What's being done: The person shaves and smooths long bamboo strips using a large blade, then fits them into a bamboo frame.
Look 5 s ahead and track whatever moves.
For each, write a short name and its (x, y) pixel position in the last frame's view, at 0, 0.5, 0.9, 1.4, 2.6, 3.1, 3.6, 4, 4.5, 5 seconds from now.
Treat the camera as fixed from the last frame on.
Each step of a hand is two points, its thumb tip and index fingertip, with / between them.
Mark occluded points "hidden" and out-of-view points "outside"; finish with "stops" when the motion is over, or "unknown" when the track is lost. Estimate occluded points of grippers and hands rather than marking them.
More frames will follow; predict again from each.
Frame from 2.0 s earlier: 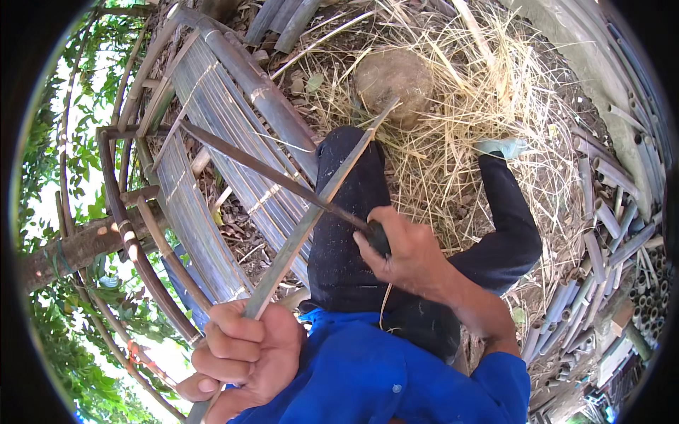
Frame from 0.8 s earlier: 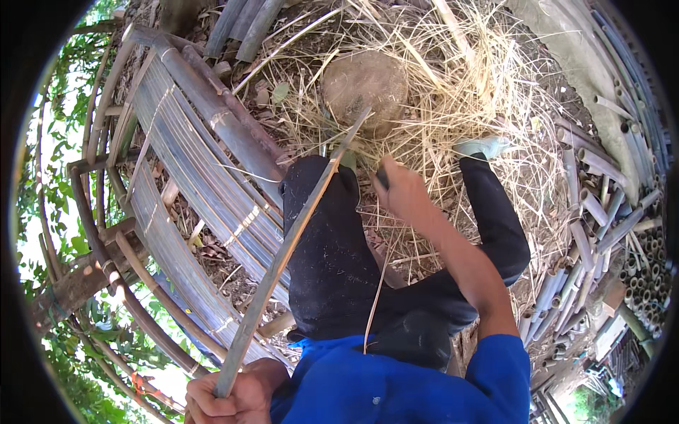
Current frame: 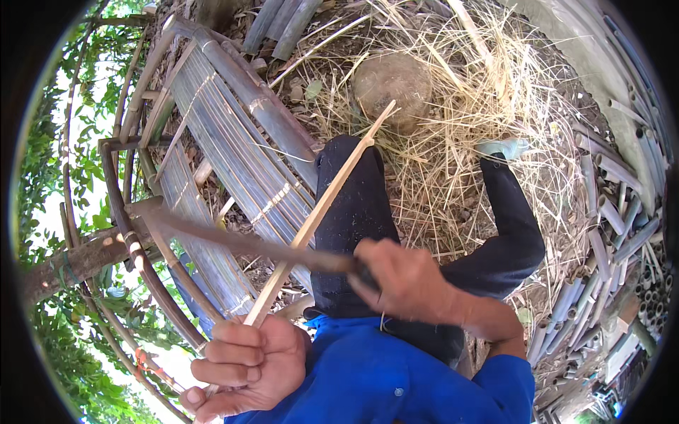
large machete with dark handle: (271, 250) (288, 204) (303, 208) (367, 127) (265, 268) (265, 263) (359, 135) (397, 134) (408, 134) (353, 176)
long thin bamboo strip: (306, 231) (302, 226) (308, 220) (321, 199) (309, 243) (319, 230) (319, 221) (323, 208) (322, 205) (320, 217)
left hand: (207, 423)/(202, 392) (202, 418)/(196, 388) (193, 414)/(195, 387) (197, 416)/(197, 383) outside/(228, 396) outside/(234, 409) outside/(235, 405) outside/(222, 405) outside/(220, 402) outside/(232, 392)
right hand: (358, 266)/(367, 243) (359, 242)/(375, 229) (374, 218)/(388, 209) (394, 176)/(405, 166) (366, 281)/(367, 255) (365, 253)/(376, 233) (391, 178)/(402, 173) (409, 157)/(419, 155) (422, 155)/(431, 152) (394, 196)/(405, 182)

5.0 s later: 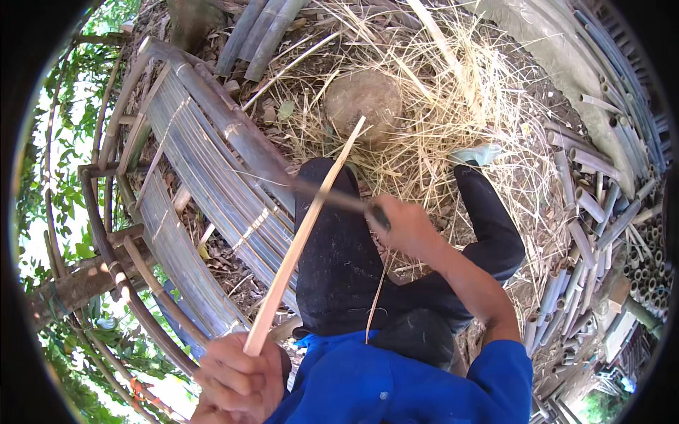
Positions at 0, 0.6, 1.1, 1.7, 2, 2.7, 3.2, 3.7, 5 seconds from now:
large machete with dark handle: (329, 196) (377, 166) (386, 155) (387, 131) (374, 103) (380, 105) (498, 74) (490, 67) (437, 173)
long thin bamboo strip: (299, 242) (227, 273) (276, 171) (276, 161) (299, 170) (301, 167) outside (394, 24) (442, 121)
left hand: outside/(234, 413) (132, 411)/(157, 358) (153, 351)/(174, 268) (99, 282)/(126, 222) (103, 292)/(138, 235) (96, 291)/(134, 232) (337, 37)/(341, 19) (334, 129)/(368, 119) (367, 252)/(381, 242)
right hand: (370, 212)/(379, 197) (382, 195)/(394, 178) (395, 175)/(407, 169) (394, 156)/(402, 146) (387, 133)/(398, 128) (391, 139)/(404, 139) (495, 126)/(501, 135) (504, 146)/(504, 162) (453, 202)/(475, 190)

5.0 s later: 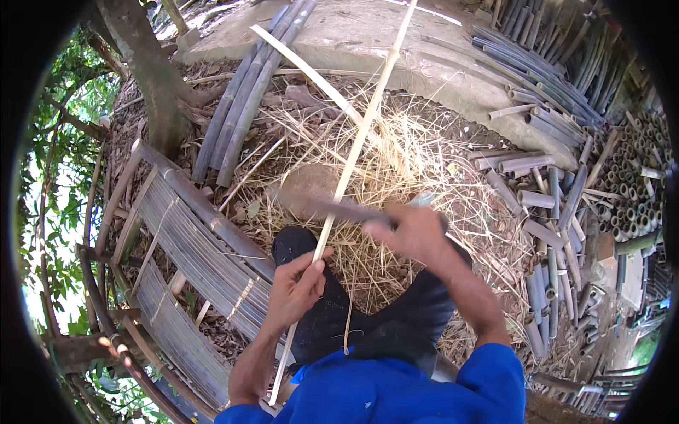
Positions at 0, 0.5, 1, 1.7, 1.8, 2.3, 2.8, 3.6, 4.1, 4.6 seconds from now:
large machete with dark handle: (355, 212) (414, 130) (310, 257) (296, 268) (298, 270) (306, 267) (322, 271) (358, 273) (371, 228) (331, 288)
long thin bamboo strip: (345, 178) (345, 209) (284, 226) (258, 229) (264, 228) (288, 204) (307, 188) (350, 173) (330, 179) (327, 177)
left hand: (321, 268)/(331, 264) (315, 312)/(321, 305) (273, 245)/(277, 226) (248, 258)/(251, 236) (254, 259)/(258, 236) (277, 255)/(280, 231) (292, 259)/(295, 235) (320, 255)/(325, 231) (308, 267)/(316, 246) (305, 260)/(310, 241)
right hand: (367, 223)/(389, 216) (417, 150)/(435, 163) (331, 269)/(347, 246) (381, 338)/(389, 335) (385, 341)/(393, 336) (399, 338)/(412, 333) (416, 343)/(434, 338) (406, 290)/(419, 264) (379, 260)/(385, 254) (351, 305)/(354, 280)

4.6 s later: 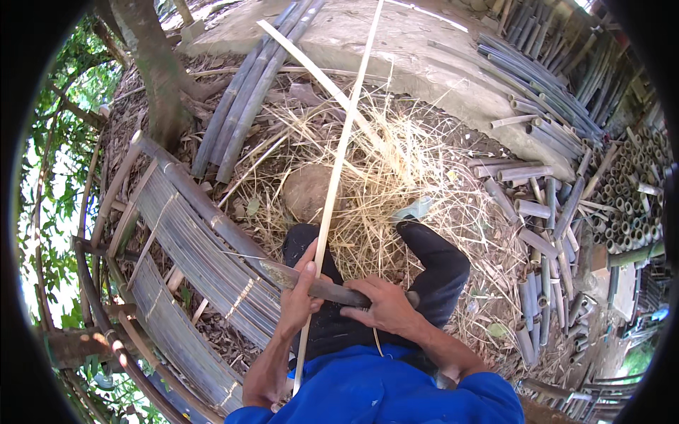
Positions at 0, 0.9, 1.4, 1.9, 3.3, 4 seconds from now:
large machete with dark handle: (334, 293) (327, 290) (335, 299) (322, 279) (424, 118) (347, 217)
long thin bamboo strip: (334, 182) (324, 185) (329, 166) (322, 162) (350, 186) (341, 210)
left hand: (310, 265)/(314, 245) (302, 262)/(306, 241) (300, 268)/(301, 250) (305, 256)/(305, 234) (322, 293)/(321, 277) (331, 278)/(332, 256)
right hand: (352, 308)/(356, 284) (440, 352)/(420, 371) (434, 328)/(436, 345) (344, 295)/(346, 273) (415, 142)/(434, 163) (354, 241)/(382, 237)

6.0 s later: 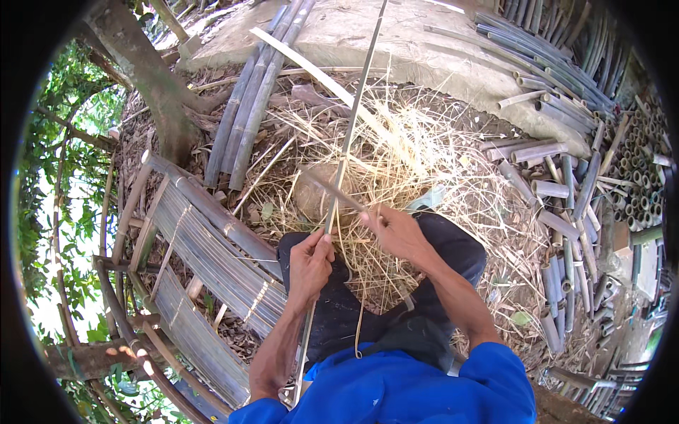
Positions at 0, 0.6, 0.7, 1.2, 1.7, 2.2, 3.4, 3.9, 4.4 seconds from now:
large machete with dark handle: (350, 201) (387, 172) (365, 215) (414, 134) (380, 169) (366, 222) (407, 176) (444, 136) (375, 189)
long thin bamboo strip: (339, 178) (362, 201) (353, 195) (361, 204) (359, 193) (369, 194) (379, 213) (368, 215) (359, 207)
left hand: (330, 236)/(338, 231) (342, 270)/(347, 265) (329, 279)/(333, 273) (318, 339)/(314, 327) (336, 275)/(342, 266) (351, 270)/(358, 264) (335, 315)/(338, 310) (324, 301)/(334, 295) (342, 250)/(354, 248)
right hand: (362, 213)/(371, 221) (392, 187)/(405, 193) (371, 219)/(392, 217) (417, 138)/(433, 158) (386, 182)/(402, 194) (372, 239)/(393, 231) (411, 189)/(431, 198) (447, 134)/(451, 147) (385, 201)/(411, 207)

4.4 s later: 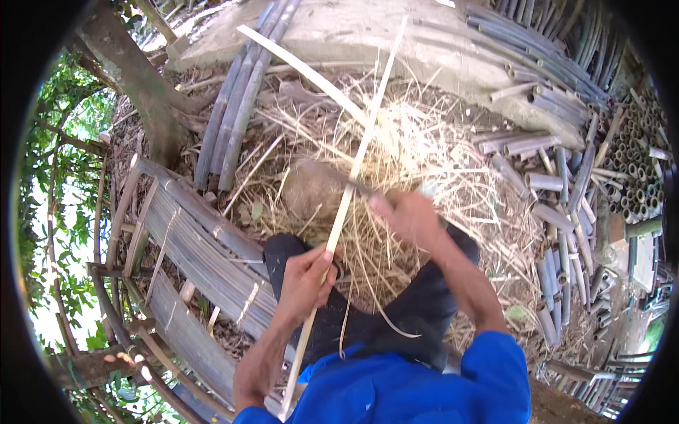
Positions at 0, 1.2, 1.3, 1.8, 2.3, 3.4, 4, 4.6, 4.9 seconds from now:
large machete with dark handle: (361, 188) (366, 169) (354, 198) (342, 243) (359, 183) (328, 247) (354, 192) (452, 121) (405, 150)
long thin bamboo strip: (344, 207) (331, 202) (333, 212) (333, 217) (335, 212) (327, 213) (335, 218) (349, 244) (280, 233)
left hand: (327, 251)/(339, 249) (323, 259)/(327, 248) (326, 266)/(330, 255) (322, 270)/(331, 259) (311, 318)/(312, 306) (323, 266)/(328, 250) (319, 300)/(325, 285) (265, 369)/(274, 358) (155, 344)/(150, 327)
right hand: (371, 199)/(399, 205) (361, 181)/(388, 189) (353, 213)/(381, 208) (349, 254)/(371, 238) (364, 192)/(389, 194) (342, 249)/(359, 240) (360, 204)/(382, 200) (441, 106)/(433, 127) (395, 137)/(393, 147)

